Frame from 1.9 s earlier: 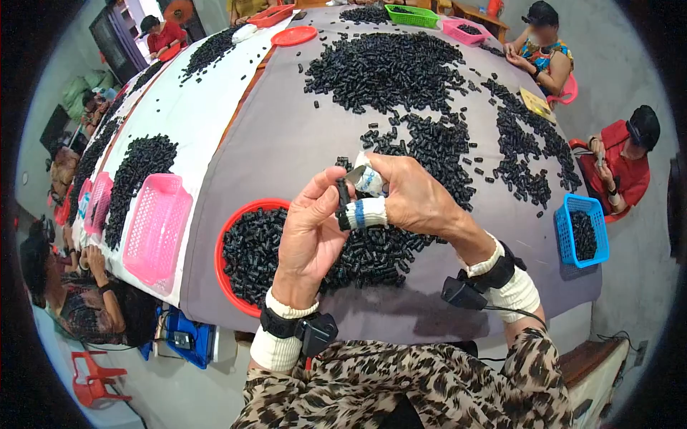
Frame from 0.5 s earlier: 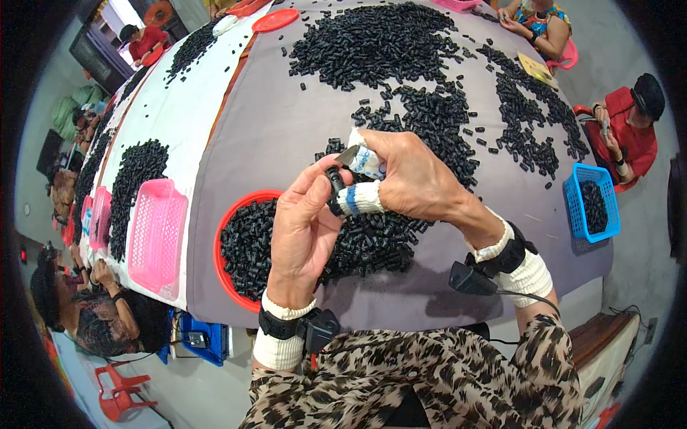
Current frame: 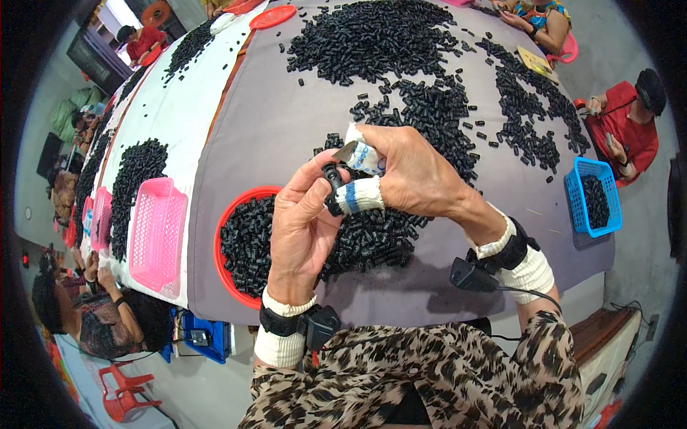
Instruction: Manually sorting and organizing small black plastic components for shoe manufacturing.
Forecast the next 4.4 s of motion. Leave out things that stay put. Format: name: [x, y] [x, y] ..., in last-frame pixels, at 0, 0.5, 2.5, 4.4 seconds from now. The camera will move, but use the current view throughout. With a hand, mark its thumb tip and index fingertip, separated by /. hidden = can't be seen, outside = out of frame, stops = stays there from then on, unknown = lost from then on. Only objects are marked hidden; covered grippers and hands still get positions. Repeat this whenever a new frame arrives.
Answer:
small metal trimming blade: [346, 152] [339, 162] [343, 170] [334, 166]
small black plastic cylinder: [334, 177] [335, 181] hidden [324, 188]
right hand: [339, 197]/[357, 170] [341, 202]/[358, 176] [344, 214]/[350, 182] [330, 208]/[345, 182]

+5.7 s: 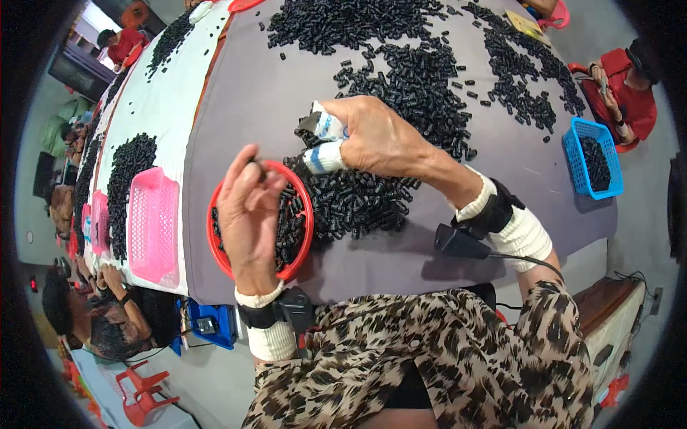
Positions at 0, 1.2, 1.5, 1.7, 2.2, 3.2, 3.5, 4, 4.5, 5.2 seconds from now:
small metal trimming blade: [308, 123] [376, 130] [319, 130] [295, 130] [287, 118] [288, 128] [285, 132] [292, 136] [295, 127] [302, 133]
small black plastic cylinder: hidden [322, 145] [277, 144] [272, 148] [270, 144] [280, 147] [284, 149] [291, 152] [290, 147] [301, 151]
left hand: [248, 168]/[251, 147] [309, 142]/[318, 127] [257, 146]/[273, 123] [248, 147]/[265, 124] [258, 146]/[266, 123] [262, 150]/[272, 124] [266, 149]/[277, 122] [272, 145]/[287, 124] [270, 145]/[284, 119] [278, 147]/[294, 119]
right hand: [310, 159]/[327, 140] [369, 157]/[381, 153] [312, 172]/[329, 156] [286, 174]/[304, 154] [278, 160]/[295, 141] [286, 172]/[308, 145] [286, 174]/[307, 147] [291, 174]/[308, 152] [298, 173]/[311, 153] [313, 177]/[322, 148]

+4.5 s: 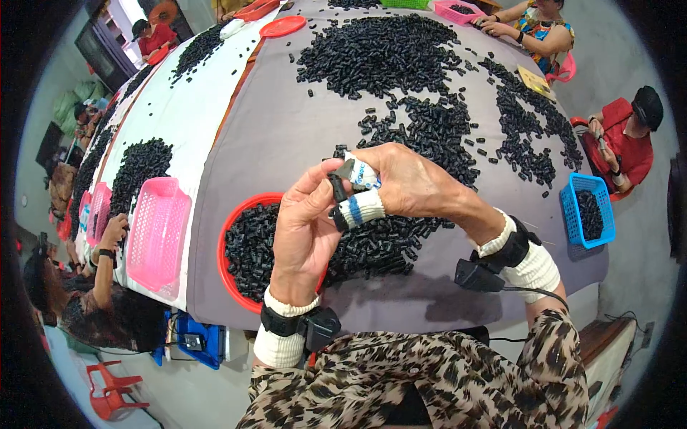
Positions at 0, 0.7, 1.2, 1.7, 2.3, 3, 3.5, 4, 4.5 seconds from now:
small metal trimming blade: [345, 169] [349, 176] [350, 185] [354, 174] [354, 172] [353, 179] [354, 182] [354, 185] [354, 179]
small black plastic cylinder: [338, 188] [347, 192] [350, 197] [348, 192] [357, 190] [352, 196] stops
left hand: [321, 183]/[334, 160] [328, 186]/[342, 162] [340, 187]/[350, 166] [333, 187]/[345, 164] [345, 182]/[352, 168] [335, 188]/[347, 170] [339, 186]/[350, 170] [339, 186]/[350, 169] [331, 188]/[344, 168]
right hand: [344, 213]/[353, 195] [356, 217]/[364, 192] [350, 217]/[362, 195] [353, 218]/[363, 194] [357, 212]/[363, 191] [357, 216]/[368, 198] [358, 214]/[369, 198] [360, 214]/[367, 199] [356, 220]/[368, 196]

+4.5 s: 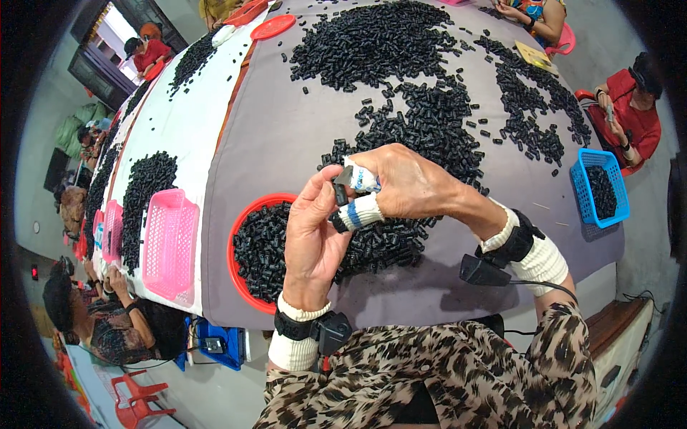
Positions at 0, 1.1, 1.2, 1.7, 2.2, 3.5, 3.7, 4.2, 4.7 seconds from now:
small metal trimming blade: [343, 176] [342, 174] [341, 175] [342, 173] [388, 159] [326, 168] [316, 163] [325, 165] [357, 154]
small black plastic cylinder: hidden hidden hidden hidden hidden [303, 189] [297, 189] [314, 186] [340, 184]
left hand: [320, 189]/[332, 166] [326, 189]/[336, 168] [327, 188]/[336, 166] [322, 193]/[324, 175] [319, 218]/[317, 209] [284, 189]/[299, 174] [279, 189]/[290, 171] [297, 187]/[306, 172] [323, 183]/[325, 166]
right hand: [348, 218]/[360, 193] [345, 212]/[356, 188] [345, 213]/[355, 189] [347, 208]/[357, 190] [394, 186]/[398, 185] [321, 212]/[337, 191] [311, 205]/[327, 183] [326, 190]/[333, 180] [348, 181]/[355, 168]

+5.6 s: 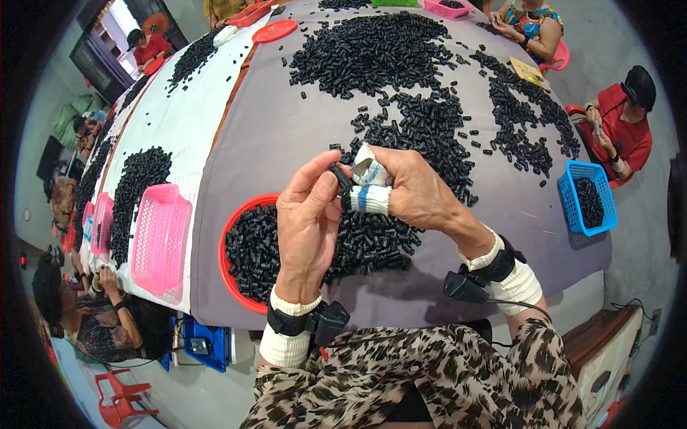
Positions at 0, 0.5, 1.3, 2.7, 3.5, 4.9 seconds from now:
small metal trimming blade: [362, 167] [353, 168] [351, 174] [350, 168] [346, 172] [342, 171]
small black plastic cylinder: [340, 177] [346, 184] [349, 190] [342, 184] [344, 190] [335, 187]
left hand: [326, 174]/[331, 152] [330, 178]/[344, 158] [330, 181]/[343, 161] [326, 182]/[335, 158] [333, 187]/[339, 163] [322, 187]/[330, 161]

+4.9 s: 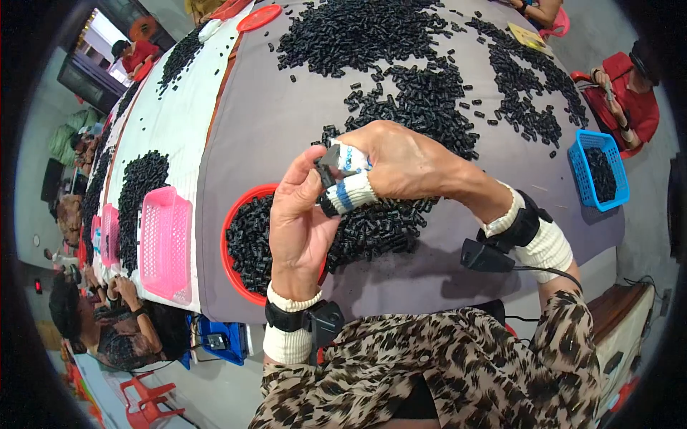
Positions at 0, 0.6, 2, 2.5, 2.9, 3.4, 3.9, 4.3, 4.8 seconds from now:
small metal trimming blade: [331, 156] [331, 162] [334, 163] [334, 153] [330, 158] [334, 159] [333, 164] [334, 166] [336, 169]
small black plastic cylinder: [324, 175] [332, 180] [333, 182] [327, 174] [336, 177] [334, 180] stops
left hand: [309, 176]/[317, 146] [312, 179]/[320, 149] [313, 180]/[322, 151] [306, 179]/[317, 149] [323, 173]/[326, 150] [311, 171]/[326, 152] [313, 177]/[324, 154] stops

